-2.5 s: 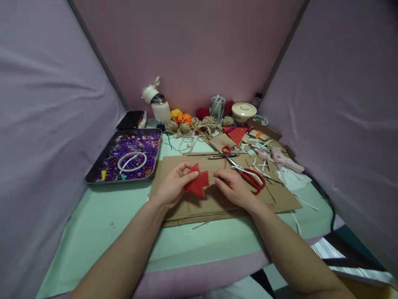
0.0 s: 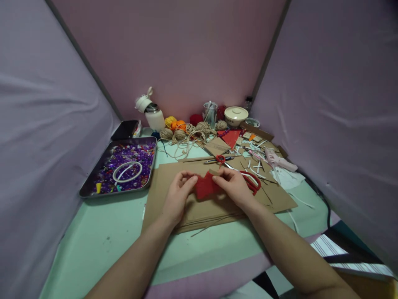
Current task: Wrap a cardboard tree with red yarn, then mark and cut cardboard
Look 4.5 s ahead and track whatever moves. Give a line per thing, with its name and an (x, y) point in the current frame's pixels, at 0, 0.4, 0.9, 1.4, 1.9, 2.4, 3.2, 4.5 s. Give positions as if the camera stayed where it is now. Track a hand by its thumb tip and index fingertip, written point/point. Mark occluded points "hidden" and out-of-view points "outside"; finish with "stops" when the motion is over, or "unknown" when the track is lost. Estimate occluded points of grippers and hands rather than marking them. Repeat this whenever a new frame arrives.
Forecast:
cardboard tree wrapped in red yarn: (206, 186) (203, 196) (204, 195) (205, 196) (208, 194) (208, 194) (209, 195) (206, 189)
left hand: (199, 178)/(196, 175) (203, 183)/(201, 182) (208, 186)/(203, 185) (209, 187)/(202, 175) (205, 183)/(201, 180) (204, 183)/(201, 177) (204, 184)/(199, 180) (203, 181)/(201, 182)
right hand: (212, 178)/(214, 180) (210, 186)/(210, 184) (211, 185)/(208, 184) (210, 185)/(210, 187) (212, 182)/(212, 185) (212, 181)/(211, 182) (212, 181)/(212, 183) (213, 181)/(214, 185)

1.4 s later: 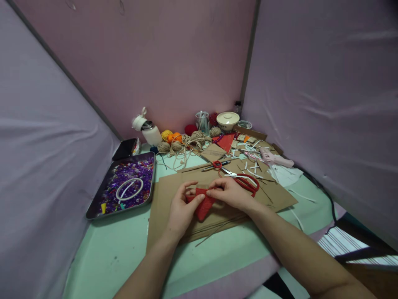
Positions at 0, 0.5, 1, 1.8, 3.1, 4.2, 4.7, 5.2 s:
cardboard tree wrapped in red yarn: (203, 204) (206, 202) (206, 202) (207, 202) (203, 198) (201, 204) (199, 200) (193, 200)
left hand: (205, 195)/(198, 184) (201, 192)/(198, 189) (200, 191)/(197, 186) (200, 192)/(196, 190) (199, 190)/(198, 191) (199, 190)/(196, 190) (197, 189)/(194, 186) (193, 188)/(189, 183)

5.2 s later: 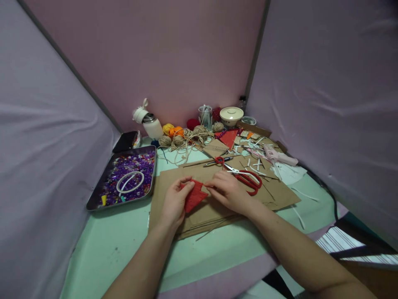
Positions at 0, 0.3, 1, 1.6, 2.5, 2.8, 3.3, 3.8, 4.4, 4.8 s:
cardboard tree wrapped in red yarn: (195, 195) (198, 208) (198, 207) (200, 204) (196, 191) (197, 192) (201, 194) (202, 193) stops
small coil of red yarn: (219, 161) (219, 164) (213, 171) stops
left hand: (196, 183)/(191, 178) (205, 198)/(202, 189) (205, 196)/(204, 185) (204, 192)/(202, 187) (201, 186)/(200, 182) (200, 186)/(198, 181) (201, 186)/(199, 183) (202, 189)/(201, 185) stops
right hand: (208, 189)/(206, 189) (208, 193)/(208, 193) (209, 188)/(208, 192) (208, 190)/(207, 193) (211, 189)/(203, 183) (210, 193)/(200, 184) (208, 186)/(208, 182) (208, 188)/(209, 187) (209, 188)/(209, 189) (212, 191)/(209, 184)

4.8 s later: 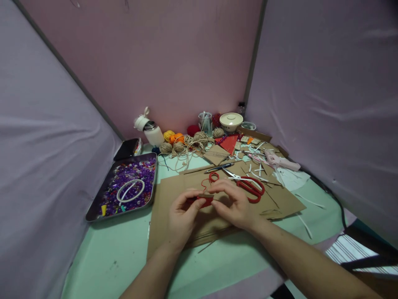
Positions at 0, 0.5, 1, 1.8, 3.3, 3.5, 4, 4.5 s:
cardboard tree wrapped in red yarn: (205, 201) (206, 203) (196, 206) (194, 223) (196, 232) (197, 228) (191, 210) (156, 191)
small coil of red yarn: (214, 178) (214, 178) (214, 180) (215, 181) (212, 185) (211, 186) (207, 193) (193, 178)
left hand: (204, 199)/(203, 196) (204, 198)/(202, 189) (197, 191)/(191, 183) (205, 205)/(199, 196) (208, 221)/(205, 206) (206, 218)/(204, 202) (198, 199)/(195, 192) (149, 177)/(147, 174)
right hand: (214, 200)/(211, 193) (212, 192)/(211, 197) (211, 195)/(209, 197) (209, 203)/(207, 204) (207, 210)/(207, 210) (208, 204)/(208, 206) (206, 203)/(208, 206) (212, 185)/(211, 188)

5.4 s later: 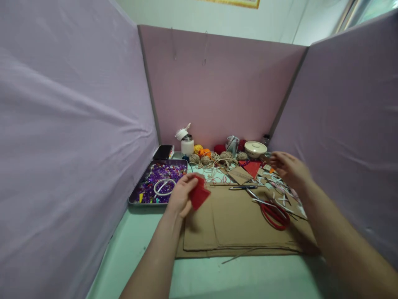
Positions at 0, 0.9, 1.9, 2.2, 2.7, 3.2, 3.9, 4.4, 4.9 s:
cardboard tree wrapped in red yarn: (198, 192) (220, 200) (232, 206) (232, 207) (225, 203) (223, 210) (230, 221) (222, 204) (227, 208)
small coil of red yarn: (215, 177) (221, 178) (230, 177) (230, 177) (230, 178) (233, 192) (234, 193) stops
left hand: (199, 179)/(195, 175) (223, 192)/(218, 185) (233, 197)/(227, 188) (235, 198)/(230, 195) (227, 193)/(221, 190) (230, 200)/(223, 197) (241, 217)/(237, 216) (228, 195)/(221, 191) (235, 207)/(233, 207)
right hand: (276, 151)/(273, 155) (234, 196)/(228, 194) (239, 199)/(236, 199) (239, 198)/(237, 200) (237, 201)/(233, 196) (236, 206)/(233, 207) (240, 207)/(236, 209) (239, 207)/(233, 206) (239, 209)/(237, 212)

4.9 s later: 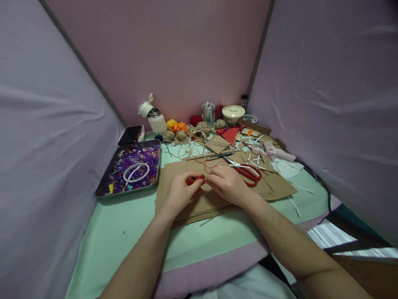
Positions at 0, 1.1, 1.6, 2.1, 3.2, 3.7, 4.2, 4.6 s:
cardboard tree wrapped in red yarn: (197, 182) (191, 180) (195, 183) (199, 199) (202, 182) (203, 181) (204, 182) (205, 178)
left hand: (204, 180)/(204, 179) (195, 170)/(192, 164) (201, 175)/(198, 173) (209, 194)/(207, 196) (205, 175)/(204, 170) (200, 173)/(200, 174) (183, 163)/(200, 166) (207, 179)/(203, 169)
right hand: (208, 181)/(207, 184) (208, 179)/(203, 178) (207, 181)/(209, 183) (209, 181)/(208, 184) (210, 173)/(208, 172) (209, 177)/(207, 177) (213, 171)/(213, 174) (214, 168)/(214, 172)

